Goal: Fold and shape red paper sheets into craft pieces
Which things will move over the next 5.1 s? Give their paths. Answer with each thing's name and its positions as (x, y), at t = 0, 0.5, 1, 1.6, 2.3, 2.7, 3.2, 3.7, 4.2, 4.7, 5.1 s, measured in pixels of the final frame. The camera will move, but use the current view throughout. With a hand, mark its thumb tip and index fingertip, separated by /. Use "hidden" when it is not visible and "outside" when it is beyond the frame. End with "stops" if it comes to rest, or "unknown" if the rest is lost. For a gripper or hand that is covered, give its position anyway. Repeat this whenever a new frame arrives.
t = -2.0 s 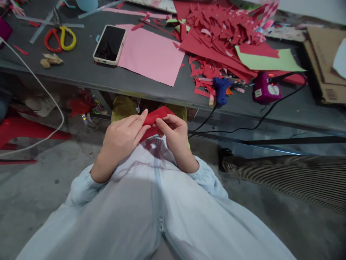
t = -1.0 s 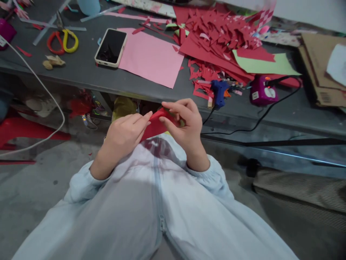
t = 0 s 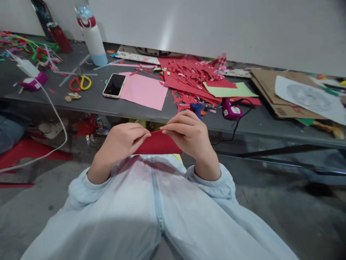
red paper sheet: (158, 144) (176, 154) (183, 150) (181, 145) (153, 118) (152, 116) (150, 116) (153, 117) (152, 115) (148, 115) (147, 112)
left hand: (149, 136)/(149, 136) (148, 151)/(146, 154) (146, 148)/(145, 150) (143, 129)/(142, 133) (129, 101)/(129, 95) (147, 117)/(148, 107) (148, 117)/(148, 108) (146, 120)/(145, 107) (146, 119)/(144, 107) (136, 110)/(135, 107) (131, 102)/(132, 105)
right hand: (163, 130)/(159, 132) (200, 141)/(196, 143) (214, 140)/(212, 142) (212, 130)/(208, 131) (178, 105)/(176, 109) (172, 103)/(171, 104) (156, 111)/(150, 105) (175, 113)/(170, 106) (166, 105)/(164, 103) (148, 101)/(147, 106) (151, 102)/(151, 109)

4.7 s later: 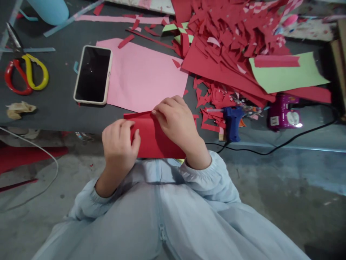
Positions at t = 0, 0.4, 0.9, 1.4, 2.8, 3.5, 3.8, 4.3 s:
red paper sheet: (156, 136) (155, 137) (155, 150) (157, 159) (163, 163) (162, 160) (162, 160) (165, 163)
left hand: (136, 131)/(134, 123) (127, 123)/(128, 122) (133, 120)/(134, 126) (149, 116)/(146, 129) (153, 123)/(158, 134) (155, 126)/(155, 131) (157, 126)/(158, 131) (159, 127)/(161, 133)
right hand: (155, 110)/(153, 115) (161, 119)/(161, 127) (159, 138)/(163, 146) (159, 140)/(160, 142) (165, 129)/(162, 127) (163, 121)/(161, 121) (163, 124)/(160, 123) (166, 127)/(164, 126)

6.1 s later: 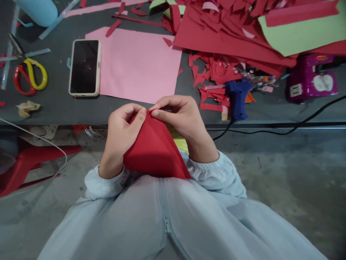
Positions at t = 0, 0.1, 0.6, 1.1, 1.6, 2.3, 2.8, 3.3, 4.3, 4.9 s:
left hand: (146, 110)/(148, 117) (146, 110)/(148, 117) (146, 115)/(145, 118) (147, 113)/(146, 118) (147, 114)/(143, 119) (146, 118)/(143, 120) (146, 121)/(141, 121) (146, 121)/(141, 129) (146, 116)/(140, 124) (145, 115)/(139, 122)
right hand: (150, 114)/(153, 112) (149, 117)/(153, 113) (149, 115)/(153, 114) (150, 115)/(153, 113) (149, 119)/(153, 116) (147, 118)/(150, 117) (147, 123)/(151, 121) (148, 119)/(152, 118) (150, 117)/(154, 118) (151, 119)/(154, 120)

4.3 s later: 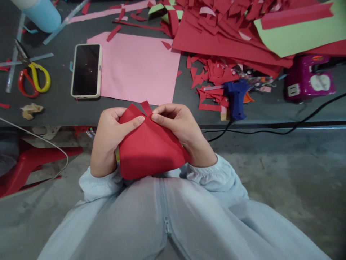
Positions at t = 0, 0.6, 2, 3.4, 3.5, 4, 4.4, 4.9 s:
red paper sheet: (150, 144) (149, 142) (146, 140) (145, 107) (145, 109) (147, 108) stops
left hand: (146, 117)/(140, 124) (145, 116)/(139, 123) (136, 112)/(134, 113) (145, 106)/(139, 108) (146, 106)/(140, 107) (148, 101)/(141, 105) (148, 102)/(141, 105) (152, 103)/(147, 104)
right hand: (150, 118)/(154, 119) (151, 119)/(154, 120) (153, 118)/(155, 119) (149, 104)/(152, 106) (149, 103)/(152, 106) (154, 98)/(156, 103) (153, 104)/(155, 107) (154, 100)/(156, 103)

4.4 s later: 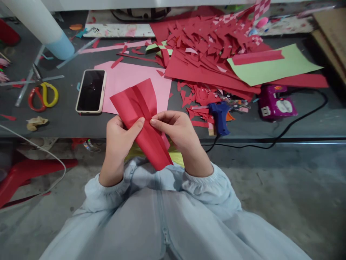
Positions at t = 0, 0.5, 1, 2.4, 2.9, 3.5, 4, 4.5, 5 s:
red paper sheet: (143, 122) (144, 122) (143, 121) (142, 119) (142, 117) (140, 115) (141, 111) stops
left hand: (145, 119)/(139, 121) (148, 120)/(144, 120) (147, 120)/(143, 121) (148, 120)/(143, 122) (150, 123)/(146, 123) (147, 122)/(142, 123) (151, 123)/(146, 123) stops

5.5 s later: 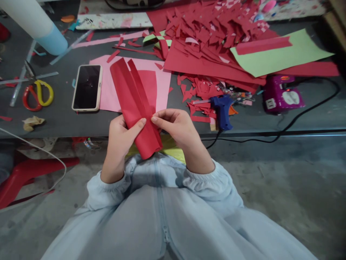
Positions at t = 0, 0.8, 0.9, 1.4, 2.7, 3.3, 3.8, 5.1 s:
red paper sheet: (137, 105) (135, 104) (134, 103) (134, 102) (133, 102) (133, 102) (128, 99) (127, 91)

